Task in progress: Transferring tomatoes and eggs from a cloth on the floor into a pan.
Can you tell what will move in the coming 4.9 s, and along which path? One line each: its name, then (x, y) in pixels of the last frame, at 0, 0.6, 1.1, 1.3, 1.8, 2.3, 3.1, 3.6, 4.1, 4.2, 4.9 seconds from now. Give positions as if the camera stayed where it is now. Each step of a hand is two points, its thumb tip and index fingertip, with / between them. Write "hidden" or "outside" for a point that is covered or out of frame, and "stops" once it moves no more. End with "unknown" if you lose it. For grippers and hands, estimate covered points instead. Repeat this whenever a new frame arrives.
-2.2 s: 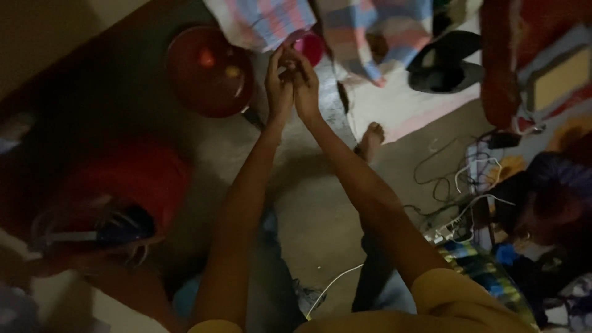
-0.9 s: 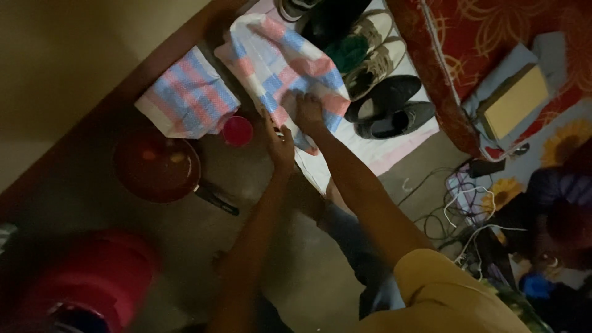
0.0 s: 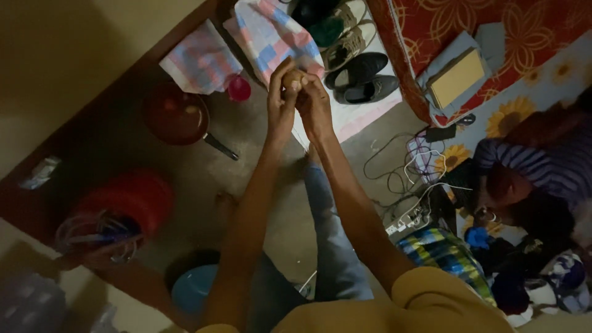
small round potato: (293, 80) (304, 88) (314, 87) (312, 86) (313, 83) (304, 87) (304, 80) (304, 82) (303, 86) (304, 90) (300, 84)
left hand: (291, 83)/(290, 62) (312, 83)/(306, 75) (316, 85)/(318, 74) (306, 77)/(317, 76) (301, 81)/(317, 71) (295, 72)/(311, 77) (282, 72)/(307, 72) (290, 78)/(311, 72) (284, 79)/(303, 67) (285, 80)/(307, 68) (283, 79)/(292, 62)
right hand: (308, 80)/(299, 76) (319, 85)/(305, 78) (329, 76)/(309, 82) (322, 79)/(308, 86) (327, 70)/(313, 94) (311, 79)/(299, 85) (305, 86)/(300, 90) (317, 84)/(304, 91) (307, 88)/(312, 90) (316, 82)/(311, 93) (313, 84)/(304, 75)

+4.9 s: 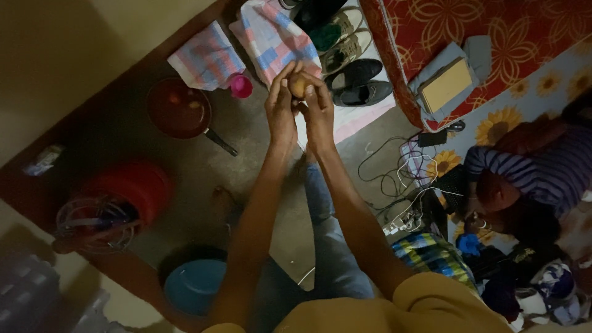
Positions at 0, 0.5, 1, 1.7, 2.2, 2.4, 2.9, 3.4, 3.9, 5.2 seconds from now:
small round potato: (298, 85) (288, 90) (253, 121) (214, 117) (210, 103) (204, 99) (176, 122) stops
left hand: (282, 80)/(292, 65) (286, 87)/(295, 74) (256, 113)/(255, 98) (225, 119)/(220, 109) (226, 105)/(221, 98) (228, 109)/(220, 97) (243, 91)/(241, 79) (259, 85)/(244, 76) (257, 86)/(244, 68) (247, 88)/(253, 76)
right hand: (310, 87)/(302, 78) (297, 106)/(302, 91) (270, 111)/(269, 99) (235, 114)/(228, 106) (227, 104)/(225, 95) (226, 105)/(223, 95) (243, 91)/(240, 82) (271, 84)/(271, 75) (282, 86)/(288, 74) (267, 95)/(256, 100)

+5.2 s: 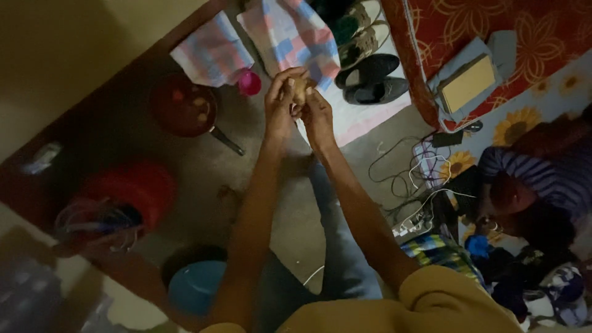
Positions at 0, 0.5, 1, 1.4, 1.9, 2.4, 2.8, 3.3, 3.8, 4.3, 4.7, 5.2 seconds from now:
long oval potato: (299, 90) (294, 114) (299, 125) (290, 125) (292, 124) (295, 123) (277, 124) (238, 118) (226, 116) (227, 113) (214, 122) (214, 122)
left hand: (292, 82)/(296, 69) (296, 94)/(301, 85) (298, 97)/(304, 86) (279, 88)/(296, 83) (283, 87)/(299, 83) (291, 96)/(300, 82) (265, 97)/(276, 73) (245, 114)/(238, 105) (231, 116)/(225, 106) (234, 114)/(235, 108) (253, 112)/(248, 99) (277, 97)/(279, 82)
right hand: (310, 90)/(297, 95) (305, 107)/(292, 100) (319, 103)/(299, 130) (299, 111)/(299, 109) (310, 105)/(294, 108) (316, 98)/(296, 107) (301, 107)/(291, 97) (256, 109)/(261, 99) (242, 117)/(236, 108) (242, 111)/(239, 112) (255, 113)/(251, 102) (280, 99)/(278, 86)

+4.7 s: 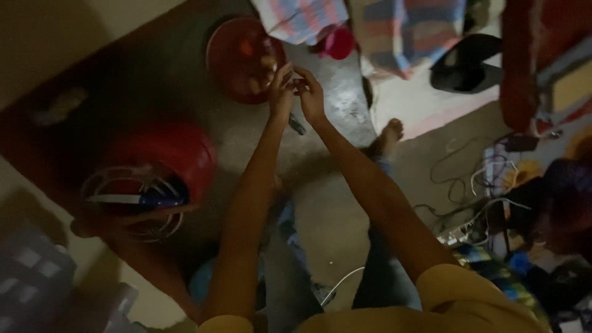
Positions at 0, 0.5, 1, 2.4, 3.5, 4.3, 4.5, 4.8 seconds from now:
medium oval potato: hidden hidden hidden (397, 29) (459, 40) (455, 38) (465, 38) (461, 49)
left hand: (294, 78)/(290, 61) (327, 62)/(332, 43) (320, 50)/(315, 38) (373, 31)/(369, 18) (430, 21)/(434, 37) (394, 28)/(407, 25) (420, 20)/(431, 8) (434, 33)/(440, 28)
right hand: (298, 79)/(294, 65) (333, 64)/(332, 47) (351, 52)/(349, 35) (393, 39)/(384, 33) (430, 62)/(410, 85) (463, 39)/(449, 33) (451, 39)/(429, 42) (451, 49)/(422, 46)

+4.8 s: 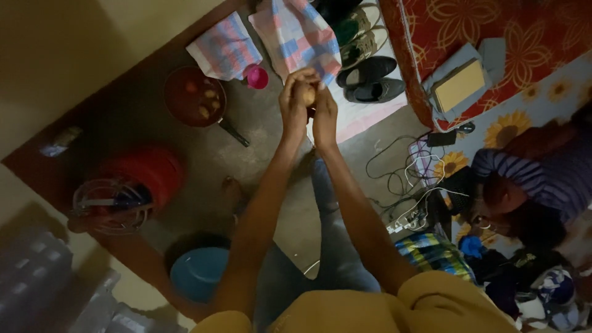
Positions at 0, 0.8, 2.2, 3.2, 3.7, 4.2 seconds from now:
medium oval potato: (307, 94) (280, 104) (205, 105) (166, 100) stops
left hand: (304, 79)/(312, 74) (272, 88)/(291, 88) (215, 110)/(212, 99) (241, 86)/(241, 74) (255, 72)/(240, 54) (251, 67)/(235, 42)
right hand: (323, 87)/(308, 85) (299, 96)/(294, 96) (218, 109)/(217, 105) (254, 83)/(253, 74) (272, 68)/(268, 61) (272, 67)/(273, 64)

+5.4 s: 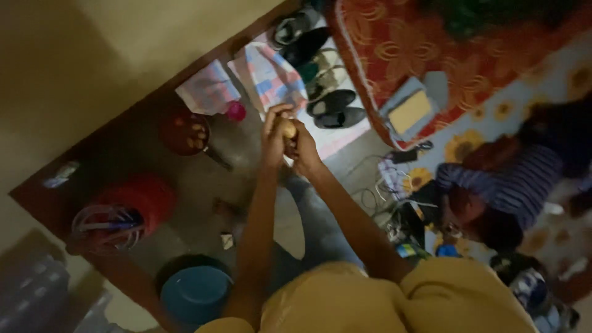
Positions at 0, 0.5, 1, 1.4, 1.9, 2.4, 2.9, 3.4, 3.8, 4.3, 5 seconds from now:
large oval potato: (289, 129) (273, 154) (246, 187) (237, 197) (243, 191) (241, 178) (238, 181) (235, 186) (233, 192) (231, 187) (230, 181)
left hand: (285, 115)/(290, 109) (251, 127)/(262, 111) (220, 157)/(236, 146) (212, 177)/(233, 160) (225, 176)/(239, 148) (219, 176)/(238, 155) (231, 192)/(242, 166) (208, 187)/(238, 167) (198, 176)/(228, 180) (199, 171)/(223, 175) (205, 166)/(228, 171)
right hand: (296, 120)/(290, 134) (277, 165)/(281, 151) (244, 194)/(251, 178) (255, 182)/(246, 188) (260, 173)/(246, 179) (234, 197)/(241, 178) (255, 176)/(254, 176) (234, 194)/(247, 175) (228, 201)/(246, 185) (232, 197)/(239, 177) (236, 195)/(247, 173)

